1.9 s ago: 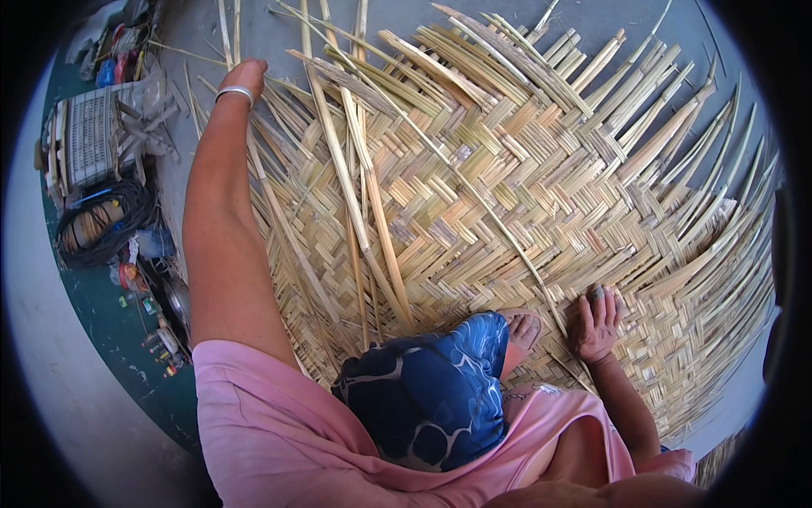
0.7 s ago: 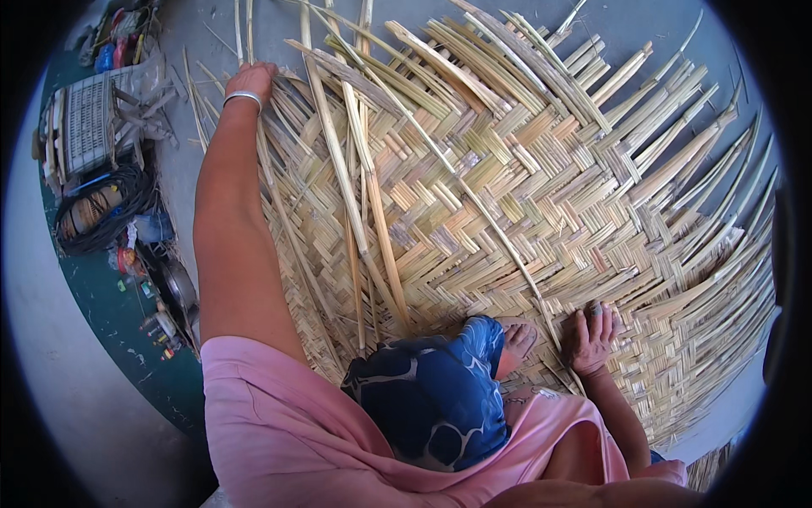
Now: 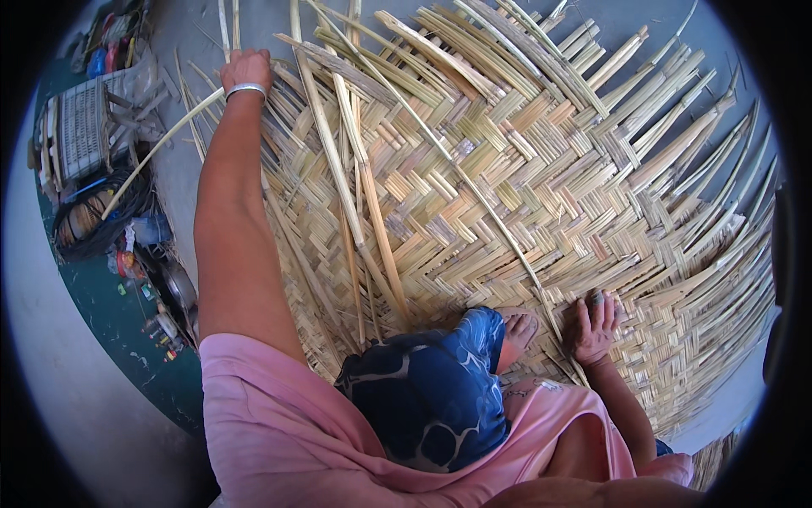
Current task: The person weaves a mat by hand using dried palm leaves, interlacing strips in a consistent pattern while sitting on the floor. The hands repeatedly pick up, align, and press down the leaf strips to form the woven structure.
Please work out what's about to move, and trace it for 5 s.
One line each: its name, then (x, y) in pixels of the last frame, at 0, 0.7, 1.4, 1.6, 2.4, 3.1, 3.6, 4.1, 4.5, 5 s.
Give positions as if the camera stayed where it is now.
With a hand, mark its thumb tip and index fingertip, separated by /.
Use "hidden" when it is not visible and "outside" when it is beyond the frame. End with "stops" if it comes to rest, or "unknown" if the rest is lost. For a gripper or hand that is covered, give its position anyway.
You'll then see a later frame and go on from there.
short flat pale leaf strip: (171, 132) hidden hidden hidden hidden hidden (701, 348) (680, 284) (691, 293) (669, 296)
left hand: (260, 64)/(263, 60) (284, 59)/(276, 59) (280, 60)/(277, 57) (281, 57)/(278, 58) (252, 59)/(249, 63) unknown
right hand: (575, 319)/(582, 299) (577, 320)/(582, 299) (576, 323)/(584, 302) (575, 326)/(584, 303) (568, 323)/(574, 301) (564, 312)/(567, 291) (678, 346)/(692, 296) (631, 322)/(629, 317) (647, 317)/(644, 309) (628, 319)/(622, 316)

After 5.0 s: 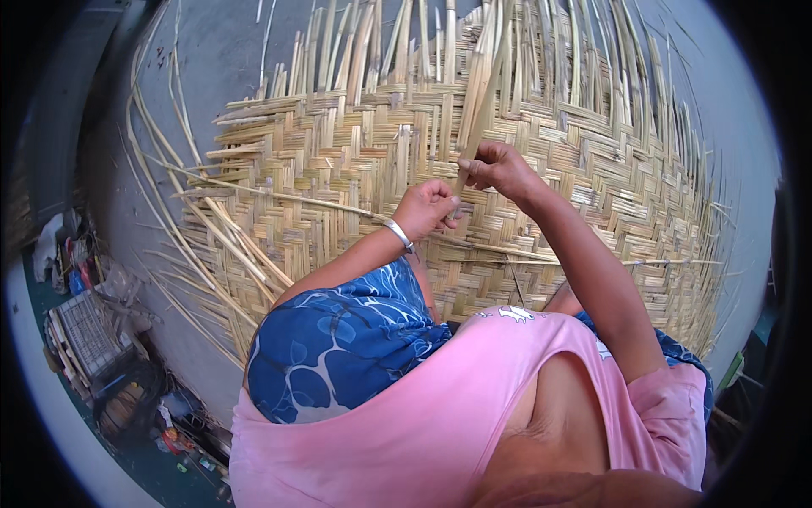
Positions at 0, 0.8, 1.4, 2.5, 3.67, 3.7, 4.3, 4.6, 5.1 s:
short flat pale leaf strip: (483, 114) (496, 93) (491, 100) (488, 110) (489, 114) (489, 115) (490, 114) (491, 113) (444, 160)
flat greenish-tan leaf strip: hidden hidden (174, 254) (140, 316) (186, 336) (186, 337) (198, 333) (185, 322) (247, 240)
long cream-colored leaf stalk: (171, 235) (242, 280) (251, 254) (251, 254) (251, 254) (251, 254) (251, 254) (251, 254) hidden
left hand: (458, 199)/(455, 201) (266, 276)/(254, 279) (208, 266)/(209, 262) (183, 281)/(183, 284) (204, 267)/(205, 268) (204, 267)/(205, 269) (202, 267)/(201, 267) (186, 264)/(185, 262) (140, 66)/(134, 67)
right hand: (462, 162)/(464, 167) (470, 161)/(476, 166) (480, 166)/(485, 172) (476, 164)/(483, 173) (481, 165)/(489, 175) (481, 165)/(489, 175) (484, 163)/(493, 174) (486, 164)/(492, 174) (461, 214)/(472, 206)

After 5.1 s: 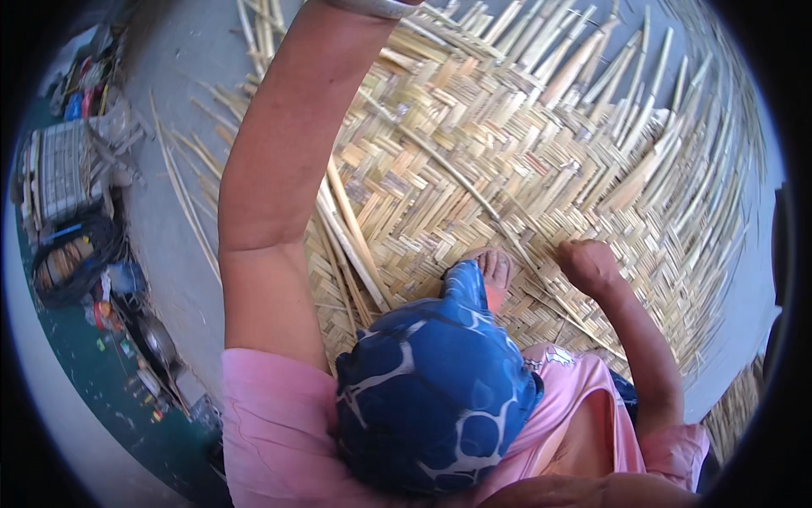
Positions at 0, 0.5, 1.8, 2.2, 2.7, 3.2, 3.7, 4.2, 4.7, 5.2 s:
short flat pale leaf strip: (590, 208) (529, 221) stops
flat greenish-tan leaf strip: (351, 173) (683, 168) (611, 133) (623, 140) (624, 139) (637, 129) (651, 123) (662, 143) (619, 95) (622, 102)
right hand: (559, 260)/(570, 258) (673, 196)/(660, 182) (592, 168)/(583, 172) (603, 162)/(594, 173) (589, 170)/(584, 175) (597, 164)/(590, 167) (608, 133)/(601, 132) (601, 142)/(597, 137) (593, 130)/(592, 129) (590, 133)/(588, 128)

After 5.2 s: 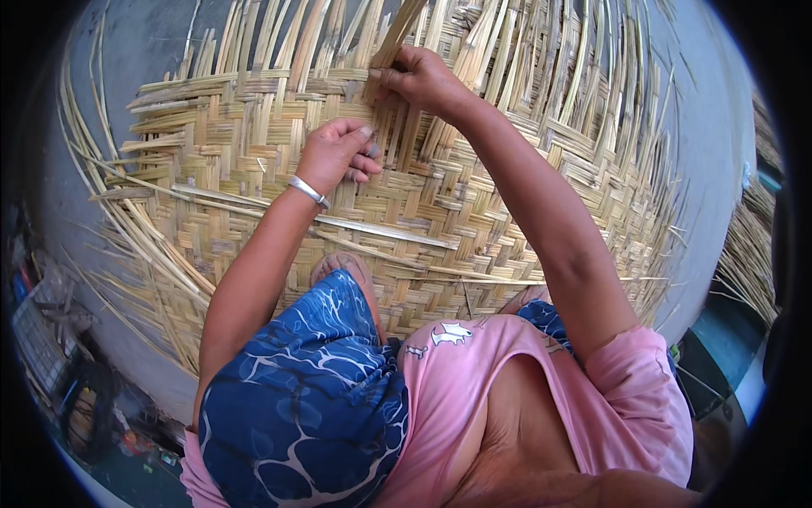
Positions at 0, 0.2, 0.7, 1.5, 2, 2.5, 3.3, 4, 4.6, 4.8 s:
flat greenish-tan leaf strip: (409, 13) (438, 24) (438, 21) (448, 29) (384, 28) (373, 23) (382, 18) stops
left hand: (366, 126)/(371, 131) (365, 122)/(367, 103) (363, 114)/(363, 103) (367, 109)/(367, 95) (347, 70)/(345, 67) (379, 34)/(374, 31) (379, 37)/(371, 30) (368, 103)/(369, 76) (369, 100)/(371, 76) (372, 98)/(374, 75)
right hand: (372, 75)/(375, 69) (388, 65)/(385, 66) (385, 64)/(383, 67) (385, 73)/(383, 74) (371, 69)/(378, 68) (365, 76)/(368, 73) outside outside/(386, 6) (376, 9)/(378, 12) (384, 6)/(385, 4)

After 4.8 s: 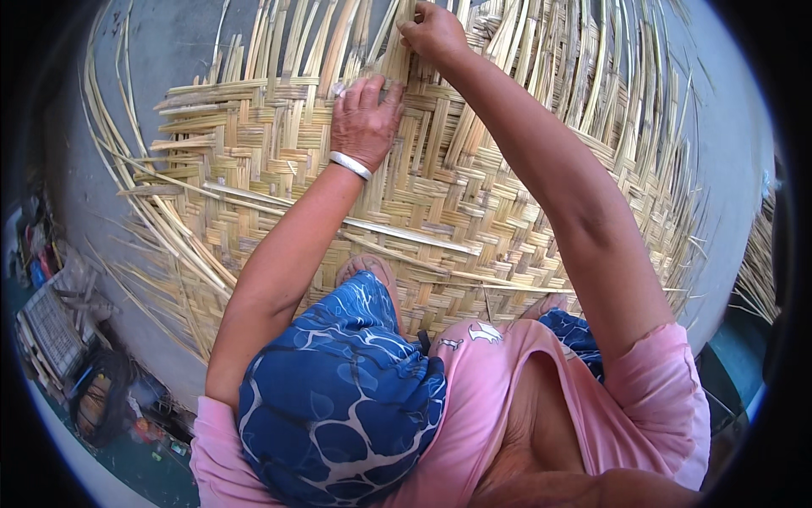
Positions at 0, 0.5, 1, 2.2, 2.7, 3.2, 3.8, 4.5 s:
long narrow leaf strip: (263, 211) (276, 201) (290, 192) (440, 171) (454, 187) (557, 49) (529, 125) (473, 143)
left hand: (398, 106)/(400, 84) (347, 115)/(344, 95) (330, 231)/(322, 216) (382, 183)/(383, 172) (436, 203)/(441, 191) (506, 179)/(510, 160) (386, 190)/(380, 188) (417, 198)/(410, 202)
right hand: (408, 16)/(408, 14) (425, 207)/(415, 182) (433, 212)/(426, 203) (534, 215)/(532, 200) (517, 213)/(524, 207) (616, 78)/(594, 66) (512, 131)/(512, 133) (451, 169)/(445, 170)

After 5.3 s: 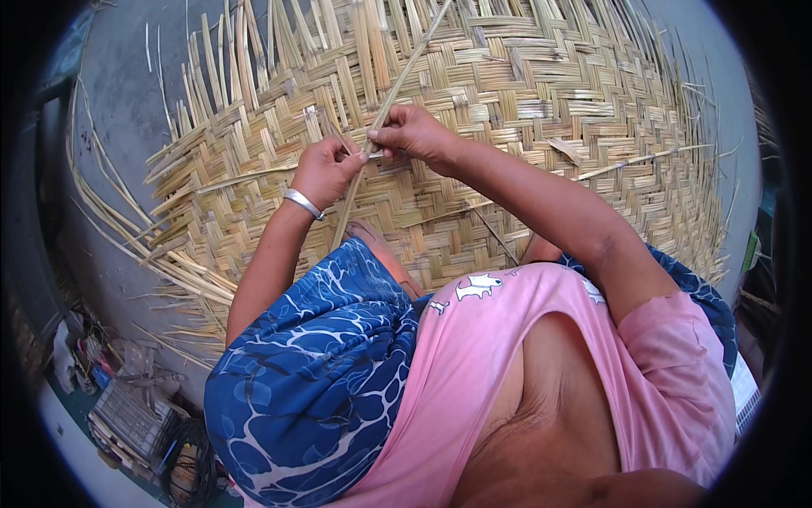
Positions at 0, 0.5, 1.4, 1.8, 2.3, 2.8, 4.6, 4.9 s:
long narrow leaf strip: (386, 109) (375, 106) (390, 109) (395, 105) (393, 118) (378, 121) (396, 116) (396, 127)
left hand: (363, 157)/(357, 159) (359, 149)/(356, 150) (366, 175)/(357, 191) (367, 158)/(372, 169) (348, 187)/(350, 202) (356, 172)/(359, 187) (331, 260)/(332, 267) (324, 280)/(322, 292)
right hand: (370, 134)/(371, 135) (366, 121)/(371, 127) (381, 114)/(387, 118) (382, 112)/(389, 121) (375, 129)/(379, 135) (364, 136)/(365, 140) (388, 102)/(396, 101) (399, 88)/(414, 89)

